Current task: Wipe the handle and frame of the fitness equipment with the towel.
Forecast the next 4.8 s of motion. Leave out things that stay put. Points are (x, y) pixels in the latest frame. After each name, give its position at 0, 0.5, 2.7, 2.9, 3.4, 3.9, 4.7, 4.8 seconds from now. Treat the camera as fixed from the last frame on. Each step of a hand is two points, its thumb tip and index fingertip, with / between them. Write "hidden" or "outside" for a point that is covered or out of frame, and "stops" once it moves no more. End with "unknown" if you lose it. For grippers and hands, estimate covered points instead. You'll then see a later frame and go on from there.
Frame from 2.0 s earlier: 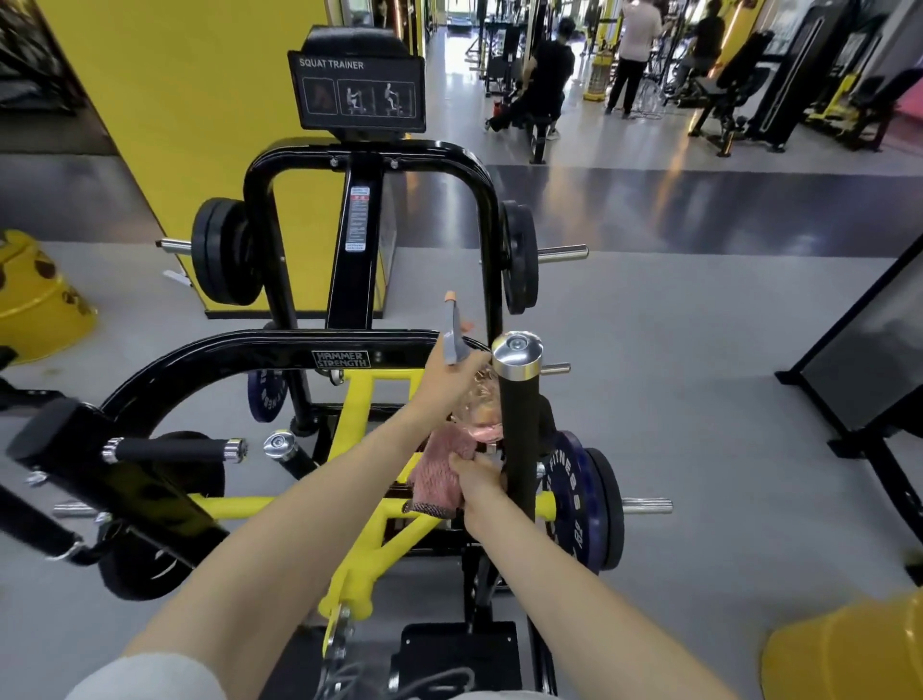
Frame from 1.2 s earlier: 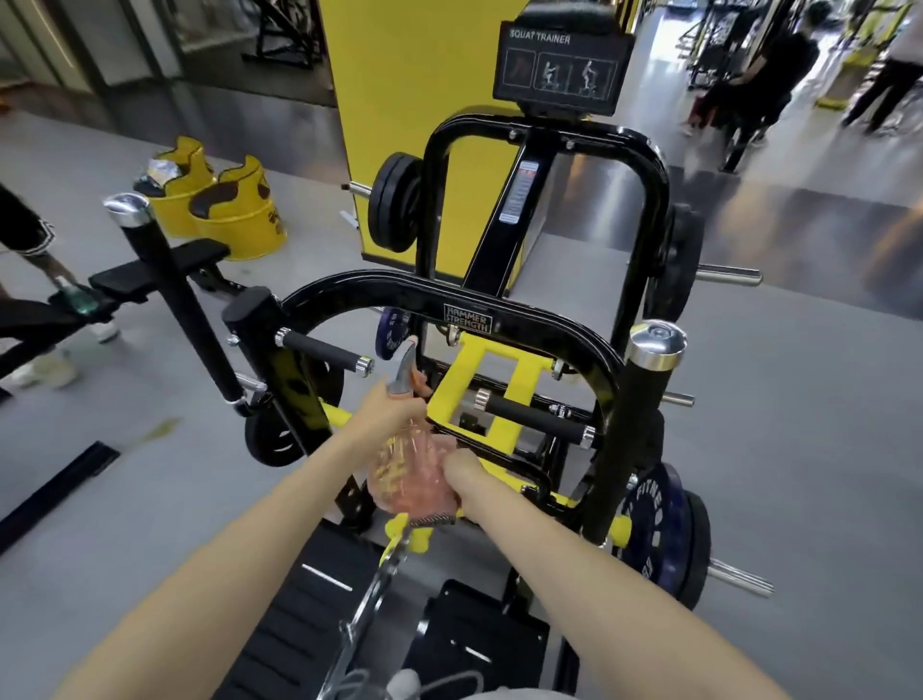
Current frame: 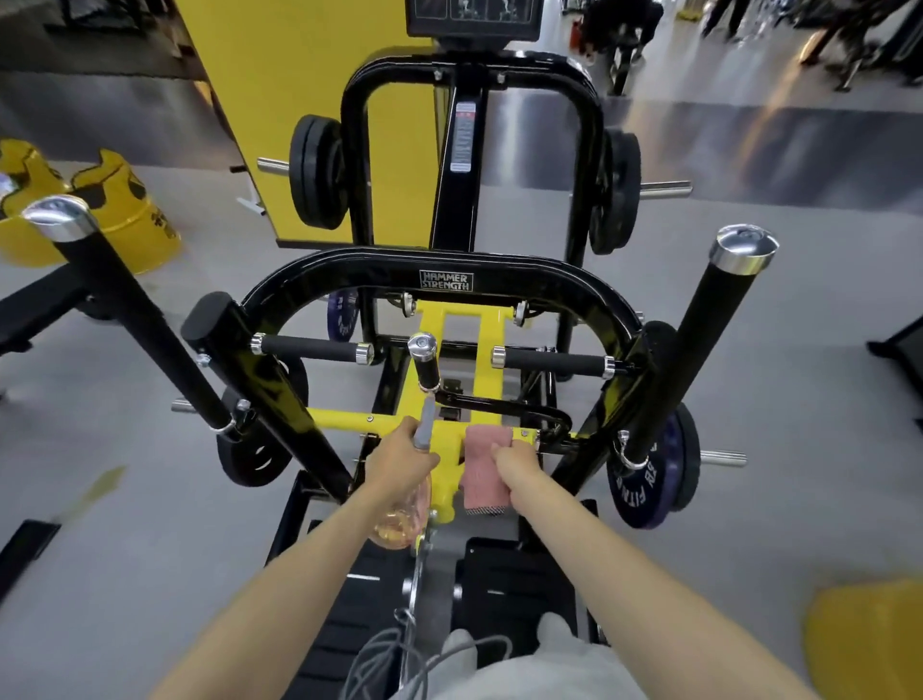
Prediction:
pink spray bottle: (404, 505) (455, 503) (685, 314) stops
pink towel: (485, 468) (531, 483) (567, 404) (540, 376) (375, 335) (451, 335) (419, 321) (434, 320)
left hand: (431, 459)/(424, 443) (484, 461)/(480, 454) (631, 330)/(591, 276) (563, 347)/(541, 331) (372, 321)/(370, 325) (433, 334)/(442, 342) (422, 323)/(433, 327) (431, 324)/(443, 327)
right hand: (495, 446)/(499, 448) (541, 465)/(545, 469) (570, 398)/(575, 390) (535, 377)/(538, 356) (446, 365)/(441, 341) (452, 365)/(436, 347) (454, 366)/(442, 343) (451, 365)/(446, 341)

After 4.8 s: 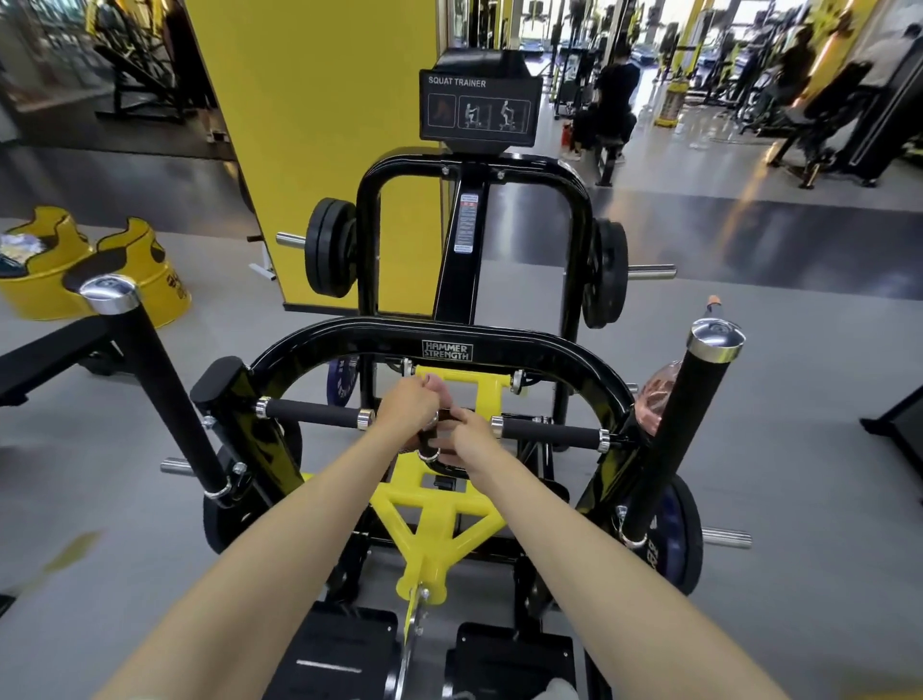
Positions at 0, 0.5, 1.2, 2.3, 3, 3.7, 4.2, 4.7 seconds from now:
pink towel: (436, 390) (425, 395) (388, 416) (416, 449) (419, 473) (404, 402) (400, 452) (405, 438)
left hand: (433, 393)/(444, 397) (425, 445)/(439, 434) (372, 420)/(387, 409) (405, 424)/(414, 418) (410, 435)/(416, 448) (413, 387)/(428, 391) (421, 426)/(422, 432) (428, 429)/(430, 434)
right hand: (451, 434)/(446, 410) (468, 438)/(452, 425) (460, 429)/(446, 420) (421, 412)/(429, 413) (421, 412)/(437, 410) (422, 413)/(450, 423) (420, 414)/(451, 432) (416, 414)/(444, 435)

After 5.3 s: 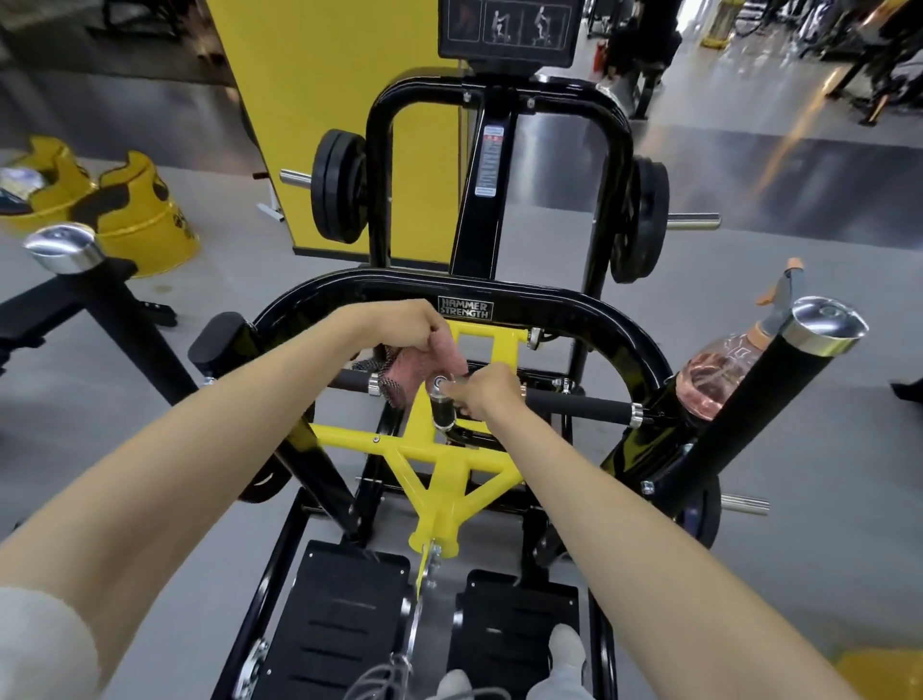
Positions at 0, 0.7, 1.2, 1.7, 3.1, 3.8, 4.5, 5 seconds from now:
pink towel: (420, 365) (468, 402) (453, 402) (452, 419) (443, 421) (449, 471) (447, 428) (469, 410)
left hand: (420, 346)/(448, 359) (449, 352)/(450, 369) (441, 342)/(446, 337) (440, 344)/(445, 339) (429, 405)/(434, 385) (434, 447)/(439, 454) (422, 421)/(436, 398) (450, 388)/(470, 385)
right hand: (434, 382)/(461, 403) (474, 385)/(471, 377) (458, 405)/(451, 404) (463, 419)/(455, 407) (419, 377)/(437, 379) (422, 372)/(443, 375) (423, 372)/(446, 389) (478, 382)/(458, 397)

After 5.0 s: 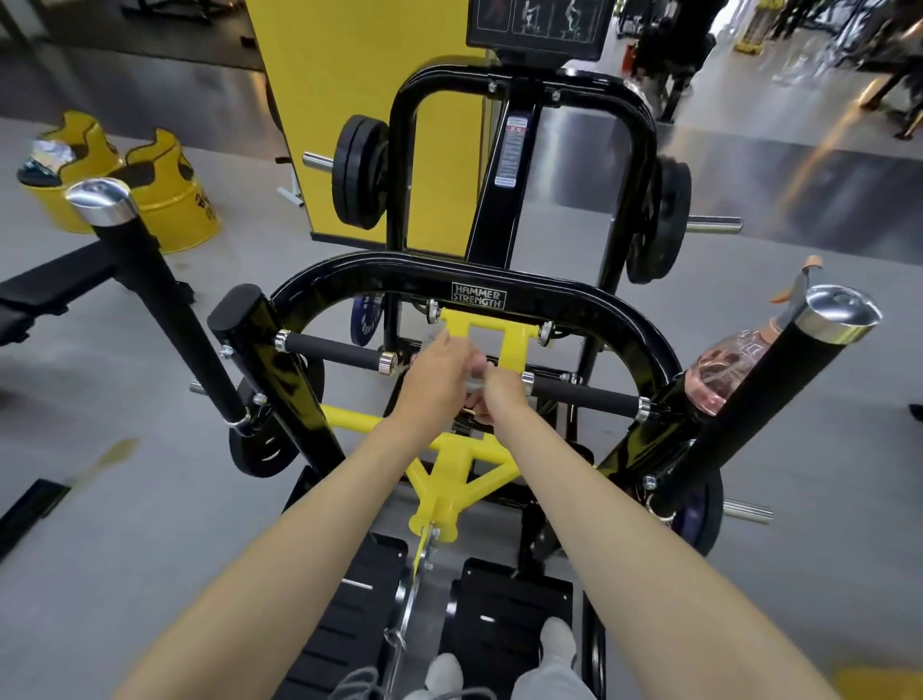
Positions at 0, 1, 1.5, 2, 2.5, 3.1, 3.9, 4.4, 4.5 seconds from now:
pink towel: (476, 393) (473, 426) (479, 399) (515, 425) (493, 420) (465, 414) (544, 451) (572, 471) (578, 474)
left hand: (459, 368)/(479, 367) (474, 416)/(457, 409) (473, 423)/(467, 421) (505, 441)/(510, 432) (586, 469)/(598, 449) (462, 423)/(465, 423) (550, 428)/(549, 452) (602, 455)/(593, 455) (594, 458)/(588, 458)
right hand: (486, 367)/(466, 381) (481, 428)/(477, 428) (543, 446)/(526, 439) (589, 460)/(582, 445) (595, 473)/(601, 453) (546, 469)/(562, 436) (597, 456)/(597, 440) (606, 465)/(593, 470) (603, 464)/(592, 464)

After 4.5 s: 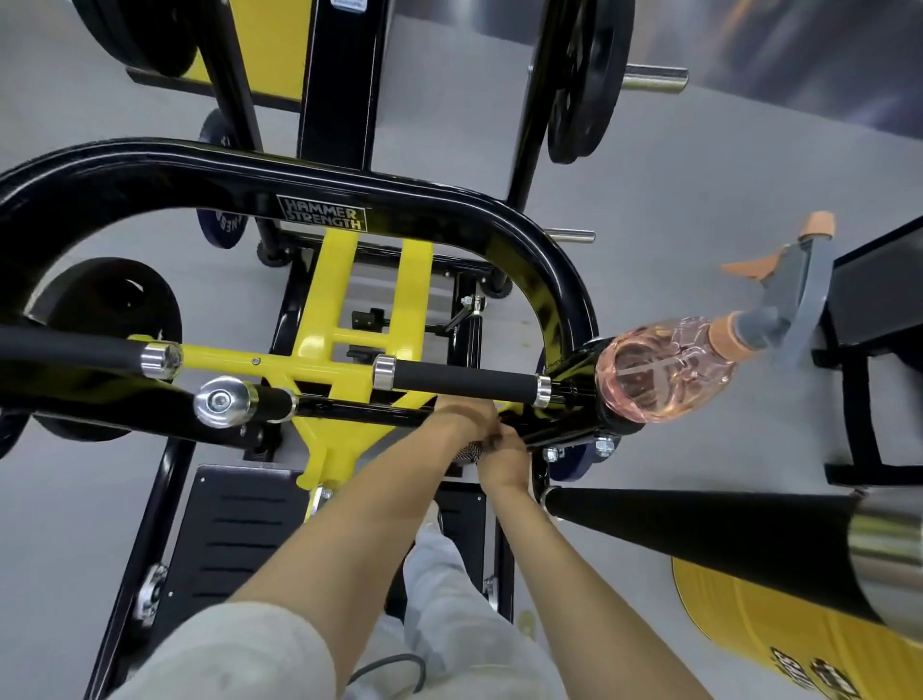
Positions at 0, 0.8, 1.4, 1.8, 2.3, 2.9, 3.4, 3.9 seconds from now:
pink towel: (470, 450) (350, 389) (249, 429) (301, 441) (302, 442) (406, 442) (455, 440) (477, 452)
left hand: (489, 431)/(483, 427) (352, 421)/(343, 402) (251, 465)/(286, 437) (264, 422)/(276, 387) (270, 424)/(272, 388) (393, 439)/(397, 405) (473, 435)/(491, 433) (475, 439)/(483, 433)
right hand: (499, 438)/(487, 437) (457, 467)/(468, 410) (432, 476)/(438, 415) (421, 466)/(422, 404) (445, 478)/(455, 414) (468, 467)/(454, 416) (486, 444)/(472, 418) (476, 445)/(467, 417)

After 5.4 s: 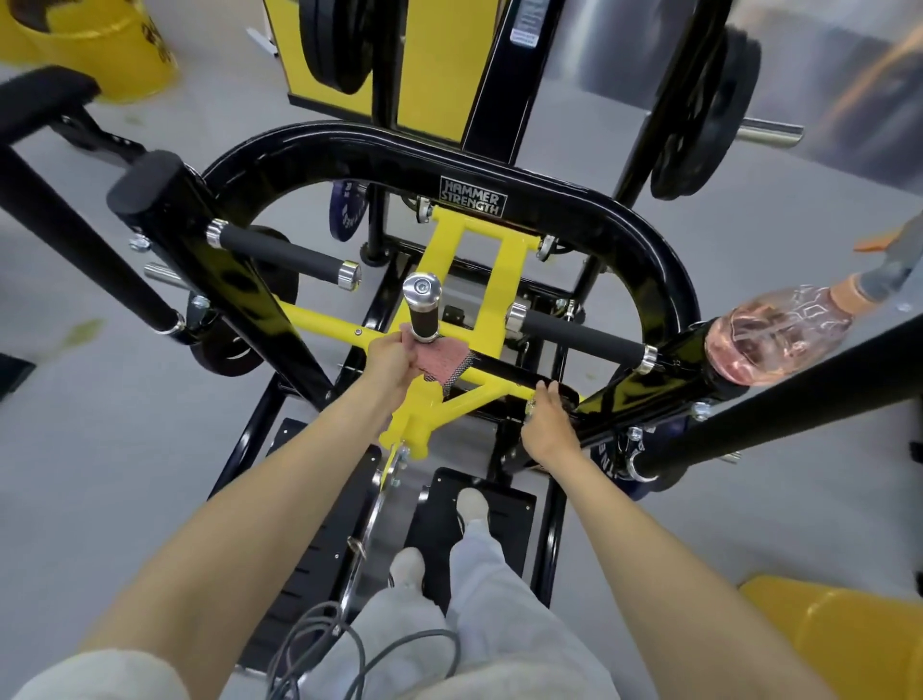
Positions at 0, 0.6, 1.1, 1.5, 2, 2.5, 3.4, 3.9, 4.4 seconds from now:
pink towel: (441, 359) (536, 409) (593, 419) (556, 429) (546, 430) (535, 397) (540, 436) (577, 436) (568, 425)
left hand: (415, 355)/(428, 339) (530, 395)/(532, 380) (537, 394)/(551, 359) (513, 417)/(538, 373) (508, 428)/(517, 408) (528, 391)/(534, 396) (522, 426)/(526, 430) (567, 427)/(569, 425) (558, 417)/(564, 399)
right hand: (538, 426)/(543, 379) (542, 420)/(538, 419) (581, 426)/(597, 413) (565, 418)/(563, 396) (547, 432)/(548, 418) (554, 439)/(568, 415) (559, 462)/(580, 437) (564, 475)/(577, 451) (549, 456)/(553, 447)

